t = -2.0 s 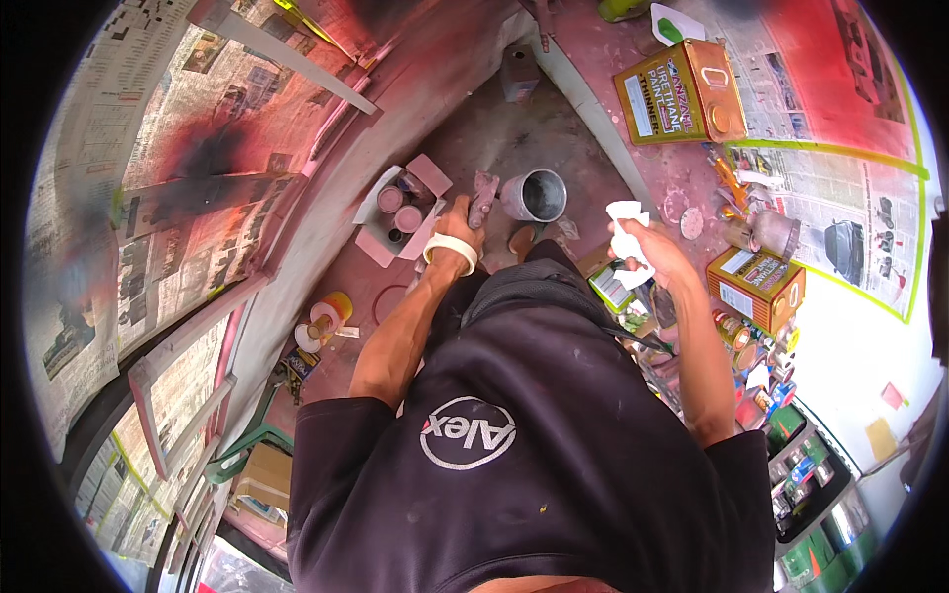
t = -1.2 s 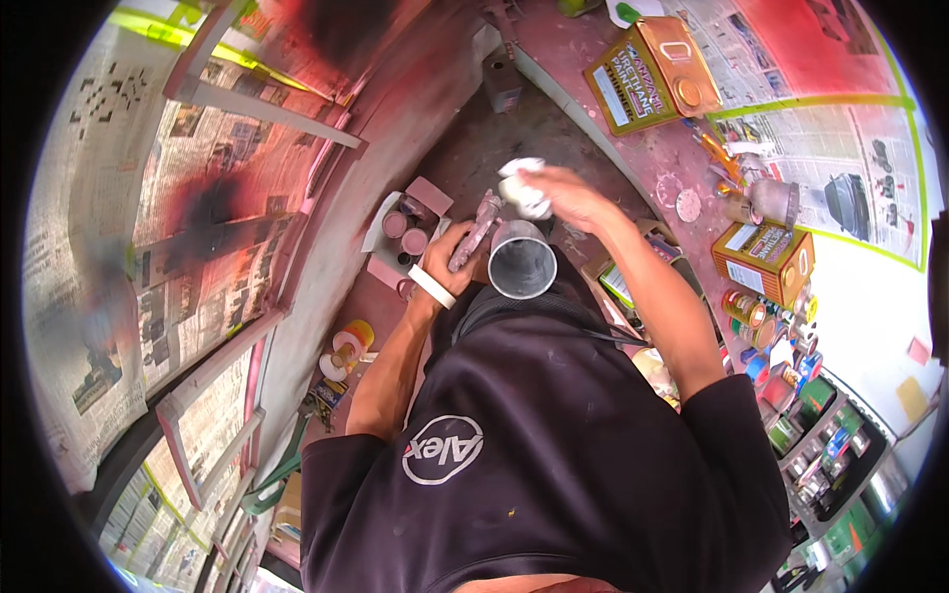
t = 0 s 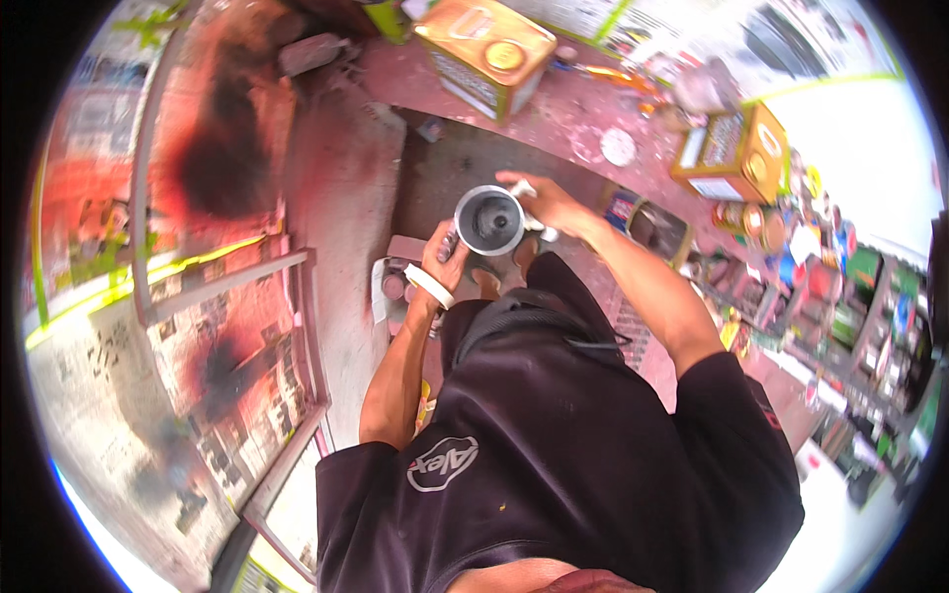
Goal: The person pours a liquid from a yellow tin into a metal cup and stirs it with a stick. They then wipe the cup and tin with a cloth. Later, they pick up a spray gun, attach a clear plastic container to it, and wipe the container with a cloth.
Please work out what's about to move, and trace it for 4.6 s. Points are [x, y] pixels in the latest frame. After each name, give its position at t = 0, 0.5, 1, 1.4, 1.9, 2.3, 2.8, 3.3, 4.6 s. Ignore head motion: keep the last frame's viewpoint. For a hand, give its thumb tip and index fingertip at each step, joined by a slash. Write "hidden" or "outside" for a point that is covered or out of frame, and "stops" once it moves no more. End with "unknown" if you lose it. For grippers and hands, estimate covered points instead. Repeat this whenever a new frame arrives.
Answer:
spray gun with metal cup: [480, 224] [422, 197] [469, 209] [473, 197] [458, 198] [453, 263] [460, 280] [480, 288] [450, 257]
white cloth: [529, 205] [485, 184] [499, 189] [502, 176] [533, 178] [508, 218] [461, 296] hidden [544, 109]
red air hose: hidden [475, 396] [480, 385] [480, 386] [498, 401] [400, 371] hidden hidden hidden
left hand: [466, 235]/[464, 228] [414, 210]/[458, 203] [471, 220]/[493, 213] [475, 207]/[501, 203] [451, 210]/[485, 208] [431, 284]/[420, 270] [443, 303]/[427, 285] [457, 310]/[440, 286] [439, 283]/[427, 276]
right hand: [510, 200]/[499, 178] [463, 186]/[464, 154] [484, 197]/[489, 179] [485, 184]/[489, 170] [515, 177]/[519, 171] [510, 251]/[503, 191] [494, 330]/[469, 297] [512, 327]/[517, 305] [505, 76]/[553, 25]

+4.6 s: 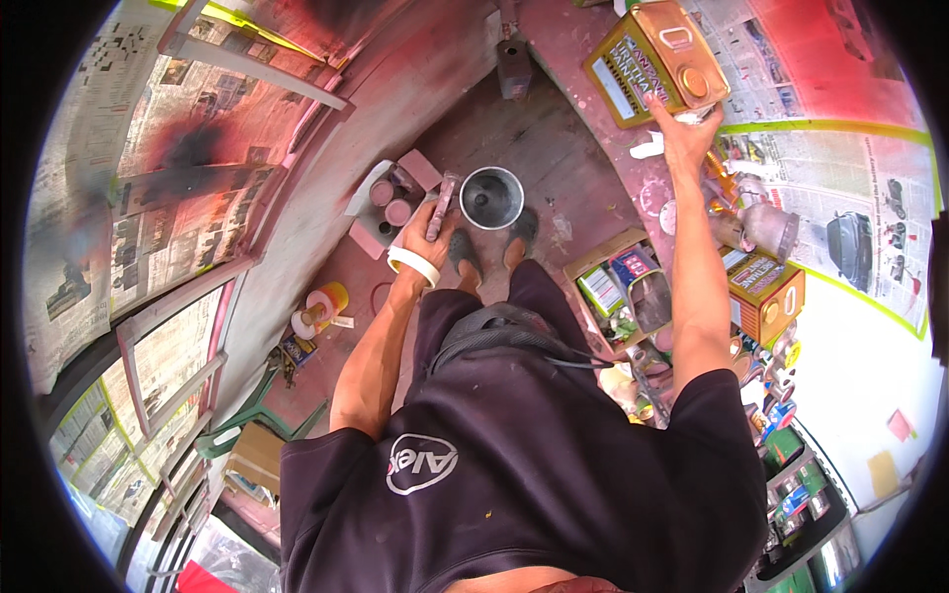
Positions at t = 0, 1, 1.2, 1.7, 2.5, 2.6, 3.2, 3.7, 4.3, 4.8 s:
spray gun with metal cup: [477, 200] [522, 184] [526, 187] [531, 182] [482, 196] [484, 195] [545, 93] [558, 61] [523, 104] [504, 191]
white cloth: [652, 144] [690, 231] [686, 240] [711, 236] [650, 139] [652, 155] [480, 158] [468, 136] [545, 207] [604, 270]
yellow paint thinner tin: [655, 65] [654, 179] [659, 182] [641, 183] [651, 65] stops
red air hose: hidden [360, 304] [359, 305] [366, 302] [377, 296] [375, 303] [402, 328] [407, 322] [394, 327] [358, 303]
left hand: [452, 216]/[444, 202] [489, 200]/[472, 189] [492, 203]/[475, 191] [497, 201]/[482, 189] [459, 216]/[445, 204] [461, 216]/[447, 206] [522, 126]/[487, 125] [500, 117]/[494, 97] [505, 140]/[483, 138] [474, 209]/[459, 198]
right hand: [648, 96]/[709, 93] [673, 232]/[693, 190] [682, 232]/[684, 203] [650, 240]/[728, 200] [642, 105]/[697, 110] [647, 131]/[675, 133] [481, 136]/[465, 142] [487, 127]/[473, 133] [528, 153]/[517, 157] [605, 265]/[608, 253]

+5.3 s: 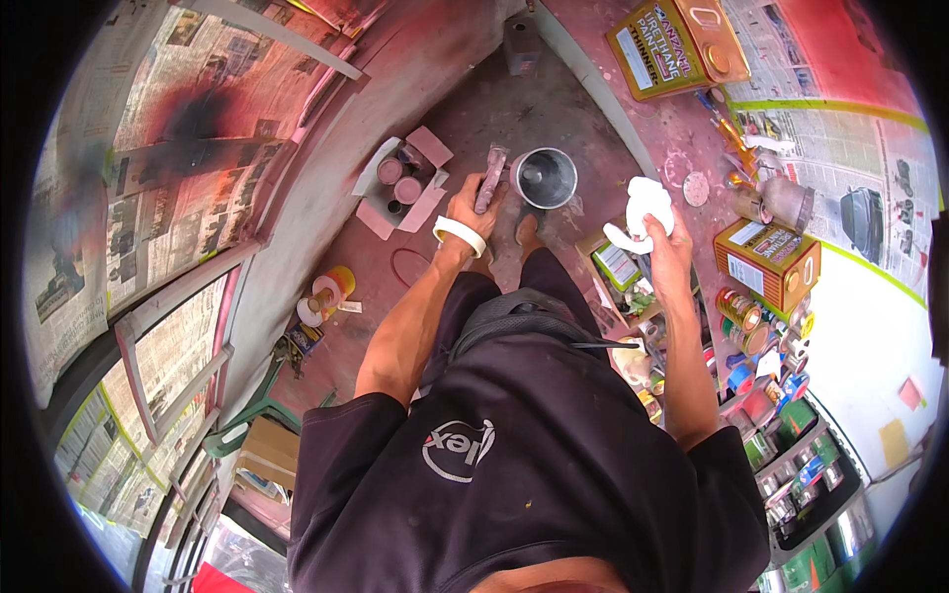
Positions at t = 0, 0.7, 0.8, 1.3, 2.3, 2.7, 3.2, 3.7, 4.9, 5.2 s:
spray gun with metal cup: [528, 179] [513, 177] [514, 178] [510, 196] [502, 160] [503, 123] [528, 113] [559, 146] [553, 152] [514, 146]
white cloth: [645, 211] [612, 182] [588, 173] [588, 181] [589, 194] [686, 109] [736, 160] [738, 219] [735, 235] [680, 192]
yellow paint thinner tin: [678, 46] [678, 46] [678, 46] [678, 46] [678, 46] [681, 38] [682, 94] [724, 125] [724, 154] [664, 122]
left hand: [503, 189]/[488, 183] [488, 189]/[472, 191] [489, 191]/[473, 189] [482, 207]/[472, 182] [473, 184]/[461, 165] [479, 150]/[464, 141] [497, 145]/[477, 134] [520, 174]/[503, 153] [524, 177]/[507, 159] [494, 174]/[483, 168]
right hand: [646, 215]/[649, 198] [611, 201]/[621, 170] [589, 207]/[589, 174] [554, 243]/[535, 211] [569, 183]/[581, 177] [673, 61]/[728, 61] [695, 155]/[751, 82] [727, 196]/[728, 141] [704, 215]/[748, 169] [637, 178]/[707, 141]

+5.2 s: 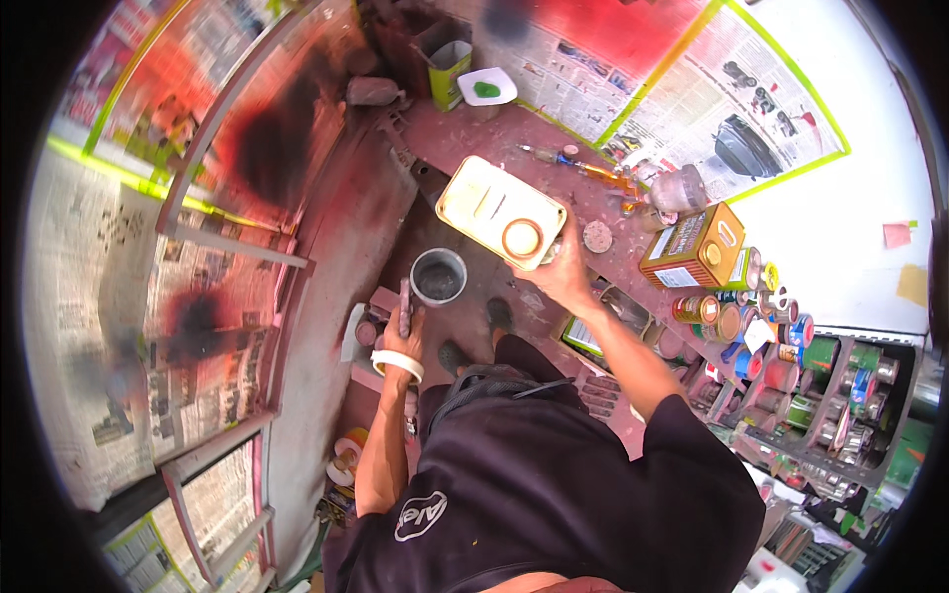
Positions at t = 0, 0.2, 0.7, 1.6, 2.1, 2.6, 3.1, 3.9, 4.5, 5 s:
spray gun with metal cup: [429, 282] [412, 294] [416, 304] [457, 306] [460, 297] [472, 293] [489, 287] [396, 248] [303, 562] outside
white cloth: [552, 254] [528, 241] [505, 160] [598, 237] [610, 284] [622, 270] [609, 284] [507, 312] [453, 434] [437, 483]
yellow paint thinner tin: [501, 212] [513, 166] [468, 107] [471, 118] stops
round paint cup lid: [596, 236] [596, 236] [596, 236] [595, 232] [626, 239] [609, 248] [602, 243] [600, 231] stops
red air hose: hidden hidden hidden hidden hidden hidden hidden [433, 414] [505, 527] [550, 457]
left hand: [420, 310]/[414, 307] [407, 320]/[405, 320] [413, 327]/[410, 335] [443, 324]/[435, 313] [443, 315]/[439, 311] [454, 311]/[449, 307] [469, 307]/[458, 295] [401, 280]/[400, 284] [312, 534]/[327, 516] outside
right hand: [512, 263]/[552, 200] [502, 210]/[550, 172] [469, 142]/[517, 96] [585, 238]/[616, 223] [658, 241]/[600, 232] [609, 279]/[605, 225] [600, 254]/[608, 229] [496, 309]/[482, 303] [439, 456]/[429, 447] [441, 499]/[431, 488]

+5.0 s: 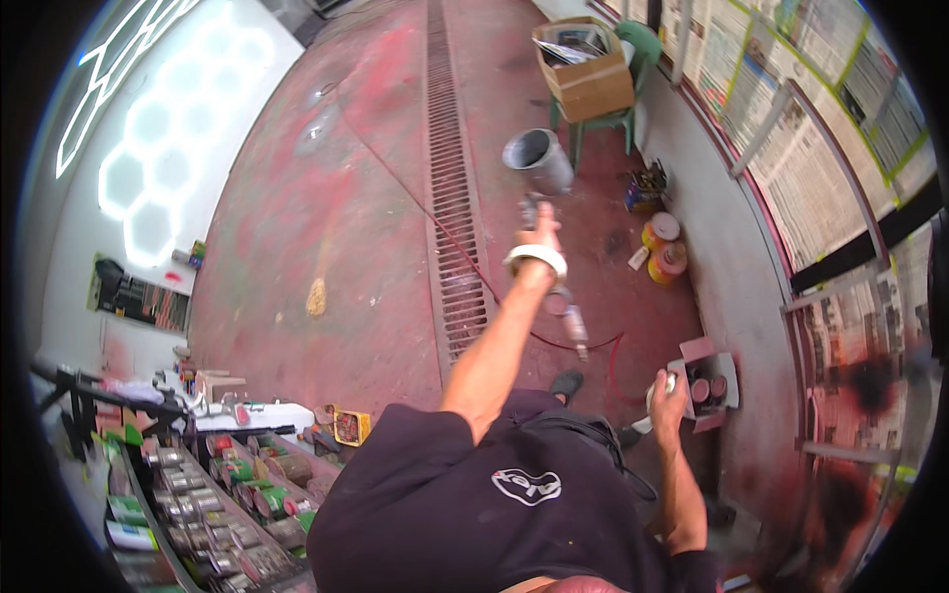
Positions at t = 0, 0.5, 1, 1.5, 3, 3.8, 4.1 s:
spray gun with metal cup: [537, 172] [558, 232] [729, 467] outside outside stops
white cloth: [667, 385] [644, 355] [600, 540] [584, 568] [599, 545] outside [603, 588]
left hand: [539, 204]/[550, 228] [549, 255]/[544, 271] [710, 442]/[706, 435] [664, 591]/[668, 585] [621, 584]/outside outside/[592, 588] outside/[586, 591]
right hand: [657, 372]/[664, 368] [635, 356]/[637, 357] [634, 538]/[621, 538] [600, 573]/[590, 568] [591, 552]/[582, 547] [620, 589]/outside [600, 587]/[595, 587]

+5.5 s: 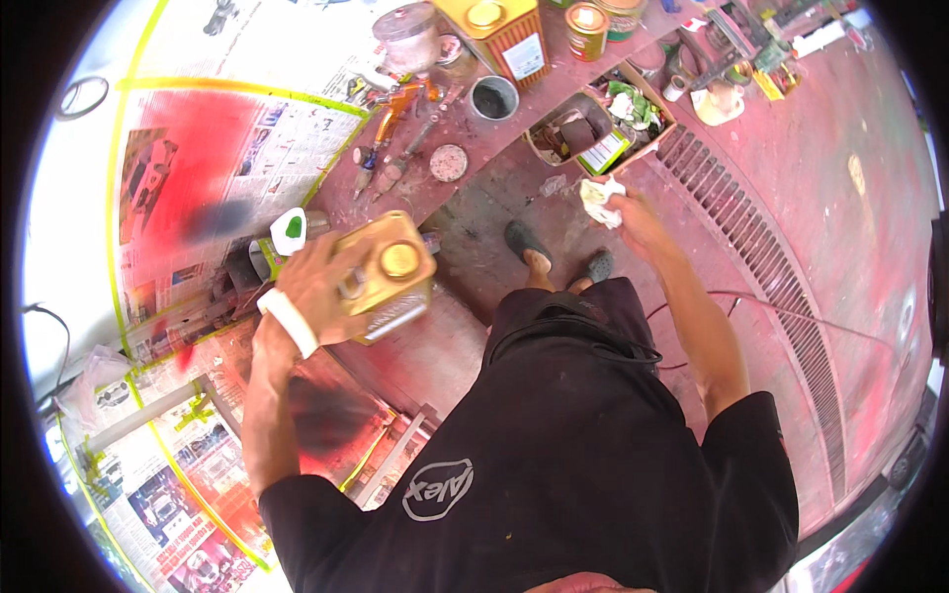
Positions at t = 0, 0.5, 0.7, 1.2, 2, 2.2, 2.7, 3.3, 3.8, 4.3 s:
white cloth: [601, 200] [594, 227] [598, 241] [587, 246] [525, 253] [518, 262] [530, 266] [651, 239] [731, 319] [731, 286]
yellow paint thinner tin: [377, 276] [521, 287] [537, 293] [525, 289] [455, 319] [447, 326] [474, 307] [618, 239] [665, 127] [629, 92]
left hand: [360, 316]/[363, 237] [555, 277]/[576, 242] [595, 292]/[587, 262] [582, 281]/[574, 253] [489, 305]/[476, 280] [486, 302]/[470, 282] [519, 294]/[493, 272] [604, 262]/[619, 214] [673, 143]/[628, 111] [663, 176]/[656, 174]
right hand: [604, 201]/[591, 181] [599, 216]/[585, 218] [604, 234]/[591, 231] [594, 233]/[582, 234] [522, 234]/[509, 245] [512, 242]/[501, 253] [525, 246]/[509, 259] [660, 227]/[643, 226] [745, 316]/[732, 303] [746, 282]/[734, 272]

